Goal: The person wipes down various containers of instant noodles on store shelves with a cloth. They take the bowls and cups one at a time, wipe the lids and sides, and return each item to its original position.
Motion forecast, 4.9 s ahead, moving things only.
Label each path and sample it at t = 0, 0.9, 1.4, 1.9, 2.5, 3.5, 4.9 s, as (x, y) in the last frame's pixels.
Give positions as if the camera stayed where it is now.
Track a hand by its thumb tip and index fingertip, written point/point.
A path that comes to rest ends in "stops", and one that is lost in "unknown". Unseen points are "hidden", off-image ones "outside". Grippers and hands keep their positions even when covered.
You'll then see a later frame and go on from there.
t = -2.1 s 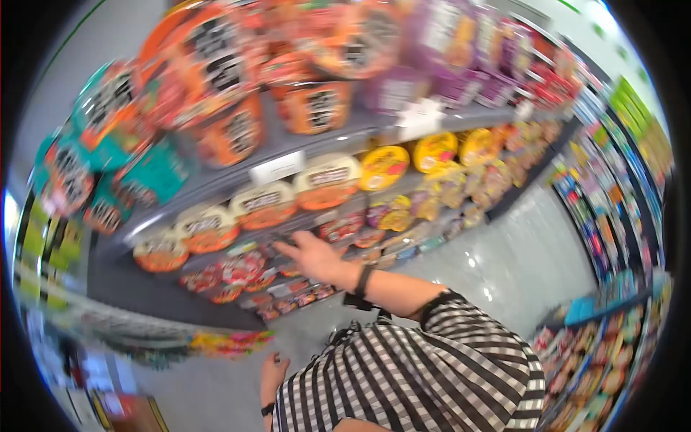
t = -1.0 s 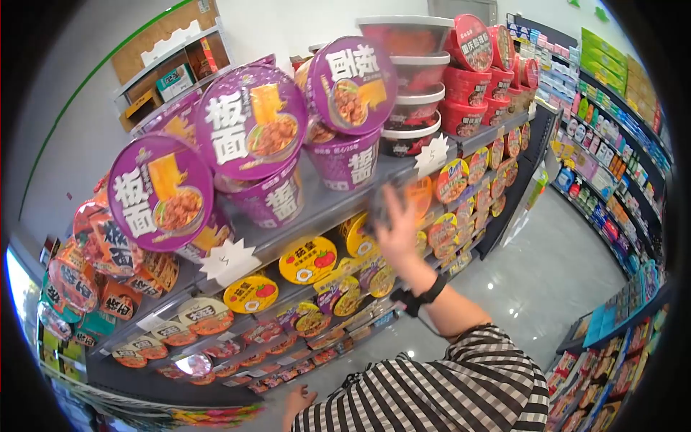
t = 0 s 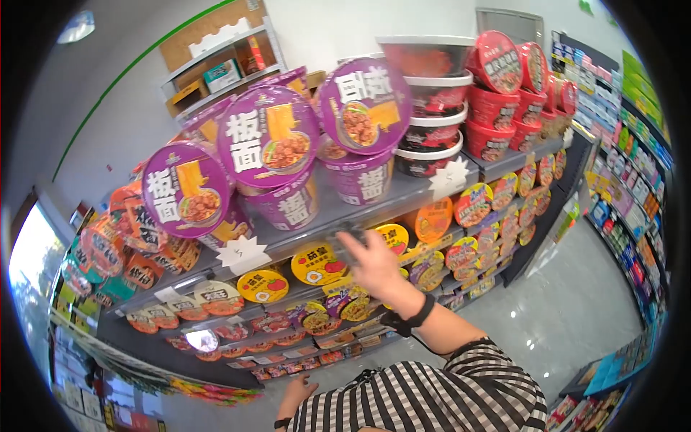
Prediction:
gray checked cloth: (349, 242) (353, 222) (329, 282) outside outside hidden hidden
left hand: (319, 385)/(307, 377) (282, 395)/(273, 386) (313, 355)/(316, 339) (363, 376)/(372, 361) (452, 408)/(460, 394) (575, 362)/(580, 357) (604, 362)/(606, 359)
right hand: (360, 263)/(342, 235) (353, 246)/(352, 214) (335, 306)/(326, 295) outside outside unknown

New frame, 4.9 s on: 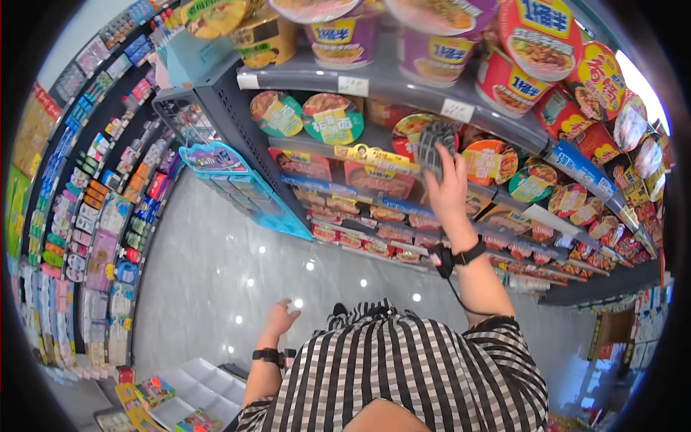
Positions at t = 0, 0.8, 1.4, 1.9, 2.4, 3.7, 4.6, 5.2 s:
gray checked cloth: (435, 148) (326, 244) (310, 196) (311, 201) (315, 210) (311, 187) (326, 255) (363, 205)
rectangular orange noodle tray with red lid: (300, 164) (300, 164) (303, 166) (299, 171) (304, 178) (294, 212) (355, 265) (343, 244)
left hand: (299, 313)/(289, 301) (282, 290)/(276, 278) (284, 178)/(266, 154) (277, 179)/(264, 159) (280, 185)/(271, 172) (256, 188)/(273, 191) (325, 276)/(339, 257) (325, 256)/(330, 227)
right hand: (428, 177)/(435, 152) (327, 240)/(318, 208) (316, 184)/(328, 160) (312, 194)/(321, 174) (312, 195)/(328, 170) (308, 203)/(322, 173) (333, 280)/(321, 250) (365, 231)/(364, 200)

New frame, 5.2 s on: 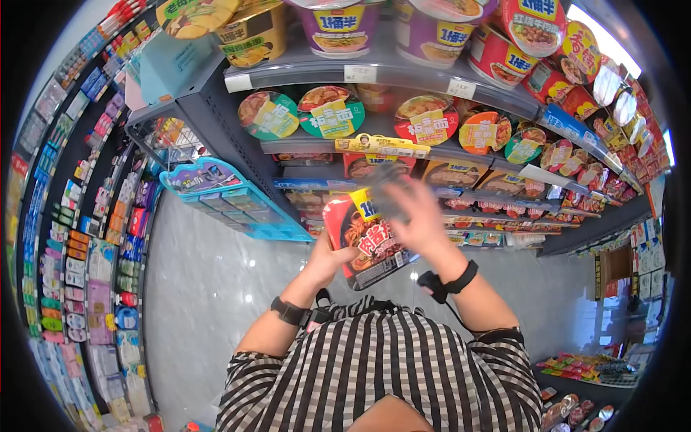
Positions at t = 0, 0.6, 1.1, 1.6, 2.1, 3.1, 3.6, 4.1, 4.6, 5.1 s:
gray checked cloth: (389, 192) (395, 183) (385, 200) (357, 221) (371, 194) (346, 208) (354, 231) (343, 241) (364, 194) (409, 172)
rectangular orange noodle tray with red lid: (368, 237) (350, 215) (345, 197) (356, 195) (375, 214) (389, 226) (369, 201) (356, 199) (361, 208) (325, 201)
left hand: (359, 252)/(354, 222) (323, 218)/(328, 205) (314, 196)/(320, 186) (321, 199)/(327, 191) (349, 214)/(347, 196) (363, 231)/(357, 202) (326, 194)/(337, 184) (314, 190)/(319, 177) (336, 207)/(336, 189) (294, 206)/(314, 199)
right hand: (394, 218)/(390, 187) (392, 210)/(395, 176) (385, 222)/(385, 193) (367, 251)/(360, 220) (370, 224)/(373, 188) (366, 232)/(352, 201) (372, 256)/(355, 232) (365, 261)/(338, 242) (377, 222)/(370, 193) (408, 200)/(415, 157)

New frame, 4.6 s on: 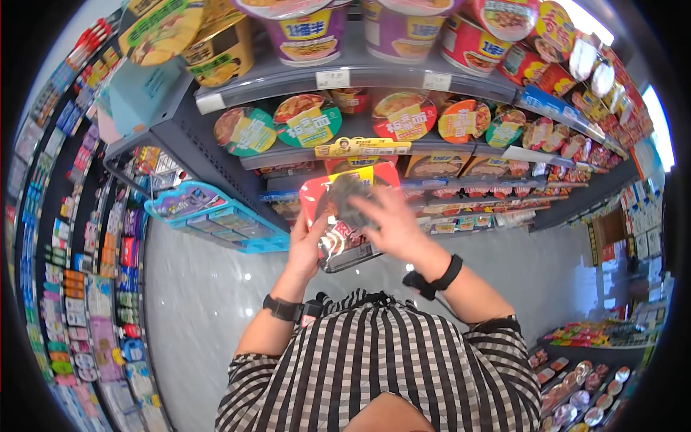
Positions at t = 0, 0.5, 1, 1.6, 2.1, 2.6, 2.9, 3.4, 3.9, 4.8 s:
gray checked cloth: (351, 201) (394, 175) (340, 244) (381, 205) (348, 206) (364, 192) (343, 173) (356, 253) (335, 256) (314, 216)
rectangular orange noodle tray with red lid: (350, 214) (320, 211) (291, 187) (347, 207) (306, 233) (320, 243) (330, 245) (280, 232) (282, 217) (258, 181)
left hand: (325, 217)/(322, 198) (282, 221)/(302, 211) (265, 214)/(278, 206) (301, 199)/(315, 199) (295, 209)/(319, 206) (284, 194)/(311, 188) (302, 197)/(318, 195) (235, 224)/(247, 221) (257, 224)/(258, 225) (254, 204)/(249, 194)
right hand: (368, 226)/(357, 199) (396, 203)/(398, 159) (363, 269)/(338, 241) (381, 204)/(372, 183) (359, 230)/(351, 190) (383, 222)/(364, 188) (362, 203)/(340, 177) (365, 263)/(351, 252) (322, 240)/(325, 234) (307, 198)/(315, 181)

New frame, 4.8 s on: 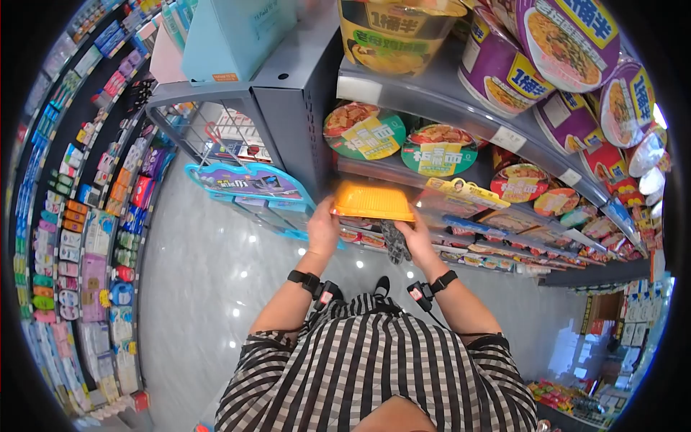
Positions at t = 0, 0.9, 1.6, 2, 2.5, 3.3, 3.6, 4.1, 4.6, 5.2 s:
gray checked cloth: (394, 241) (392, 215) (392, 216) (440, 223) (463, 190) (487, 266) (466, 284) (417, 260) (459, 312) (506, 292)
rectangular orange noodle tray with red lid: (371, 203) (373, 183) (373, 190) (369, 185) stops
green noodle bowl with yellow stripe: (439, 150) (439, 150) (439, 150) (439, 150) (440, 151) (470, 213) (444, 230) (417, 245) (445, 265) (455, 288)
left hand: (334, 211)/(332, 197) (354, 181)/(335, 174) (360, 188)/(329, 177) (383, 204)/(377, 180) (424, 181)/(405, 152) (442, 260)/(454, 198) (419, 240)/(412, 179) (396, 257)/(387, 214) (429, 283)/(414, 245) (436, 301)/(423, 265)
right hand: (395, 222)/(404, 203) (392, 197)/(397, 187) (392, 197)/(407, 190) (441, 213)/(448, 190) (474, 172)/(475, 147) (523, 260)/(494, 209) (491, 285)/(495, 225) (416, 294)/(418, 254) (468, 328)/(461, 307) (513, 295)/(508, 272)

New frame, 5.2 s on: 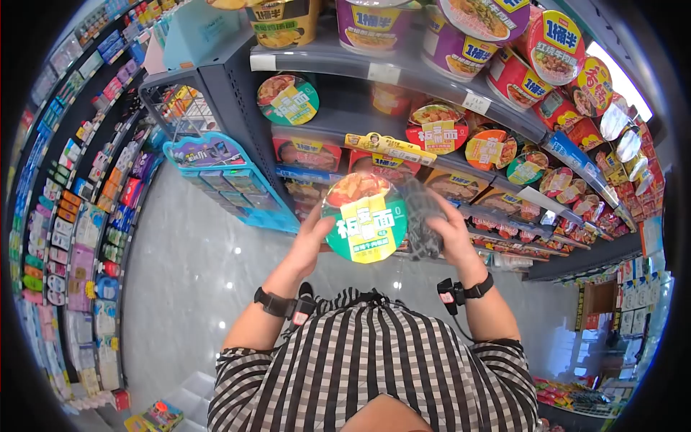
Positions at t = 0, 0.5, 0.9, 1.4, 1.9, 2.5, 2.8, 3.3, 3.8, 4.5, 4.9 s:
gray checked cloth: (420, 219) (407, 230) (414, 198) (376, 207) (404, 186) (371, 179) (417, 212) (399, 218) (399, 183) (408, 191) (384, 188)
green noodle bowl with yellow stripe: (364, 218) (353, 210) (350, 201) (339, 199) (344, 203) (345, 216) (338, 188) (353, 189) (339, 185) (345, 172) (332, 184)
left hand: (334, 220)/(332, 200) (305, 221)/(335, 202) (288, 198)/(328, 191) (291, 188)/(324, 184) (290, 185)/(327, 182) (306, 187)/(335, 189) (286, 176)/(325, 172) (354, 211)/(336, 162) (304, 191)/(332, 167) (303, 158)/(320, 148) (321, 179)/(325, 159)
right hand: (428, 221)/(419, 198) (414, 215)/(401, 204) (415, 194)/(420, 166) (392, 227)/(369, 198) (415, 210)/(405, 181) (385, 211)/(373, 175) (417, 212)/(418, 187) (404, 205)/(407, 177) (401, 191)/(403, 151) (410, 181)/(411, 153) (390, 218)/(390, 181)

